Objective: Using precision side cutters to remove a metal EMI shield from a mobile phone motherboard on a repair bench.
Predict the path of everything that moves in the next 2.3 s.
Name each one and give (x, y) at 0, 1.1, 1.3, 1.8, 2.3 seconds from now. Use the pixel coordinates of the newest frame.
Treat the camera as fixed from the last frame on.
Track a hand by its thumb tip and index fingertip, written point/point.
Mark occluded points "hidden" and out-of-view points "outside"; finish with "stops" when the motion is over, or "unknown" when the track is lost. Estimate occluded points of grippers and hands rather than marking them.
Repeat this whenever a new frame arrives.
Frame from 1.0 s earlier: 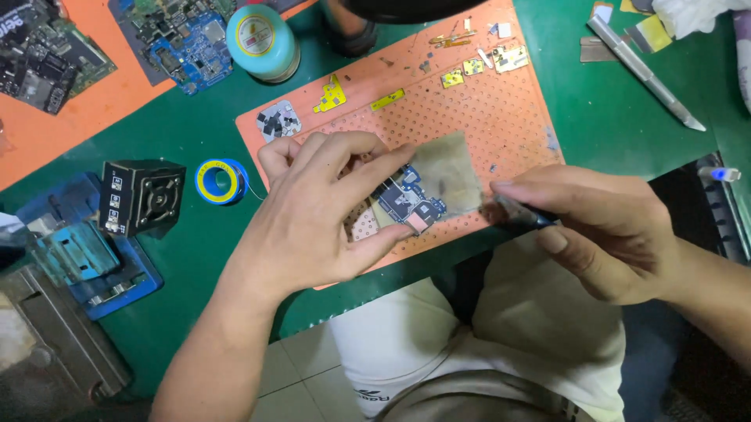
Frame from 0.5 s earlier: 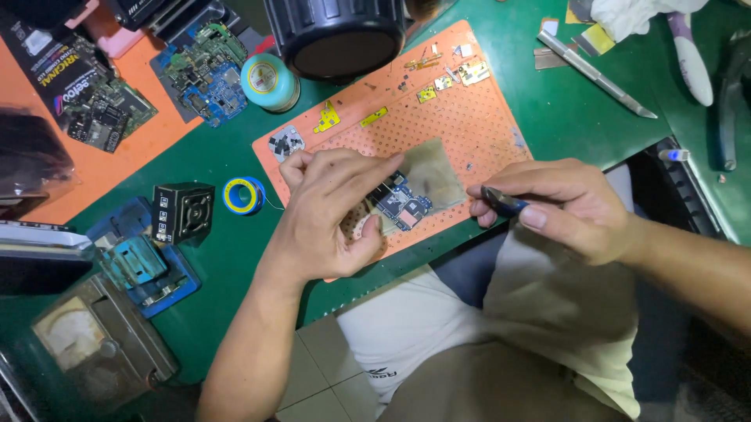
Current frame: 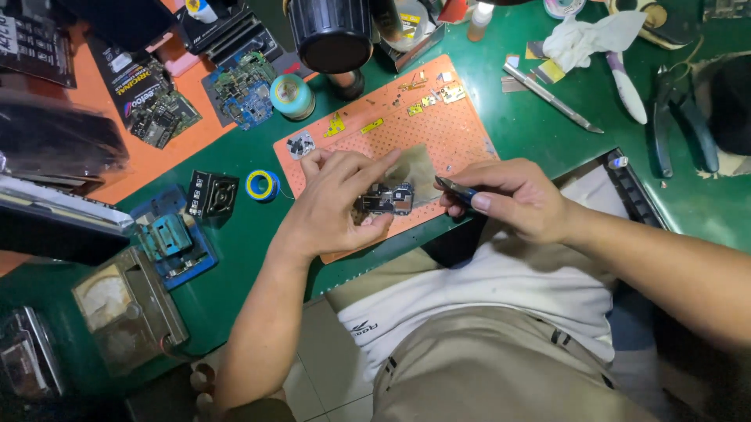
small blue and black phone motherboard: (386, 198) (374, 177) (378, 180) (369, 182) (366, 184)
blue-handled side cutters: (461, 193) (455, 170) stops
left hand: (385, 212)/(398, 153) (391, 194)/(375, 131) (380, 212)/(386, 138) (367, 201)/(374, 137) (364, 205)/(376, 137)
right hand: (473, 196)/(443, 187) (461, 172)/(434, 173) (462, 176)/(434, 173) (463, 175)/(441, 168) (464, 180)/(442, 172)

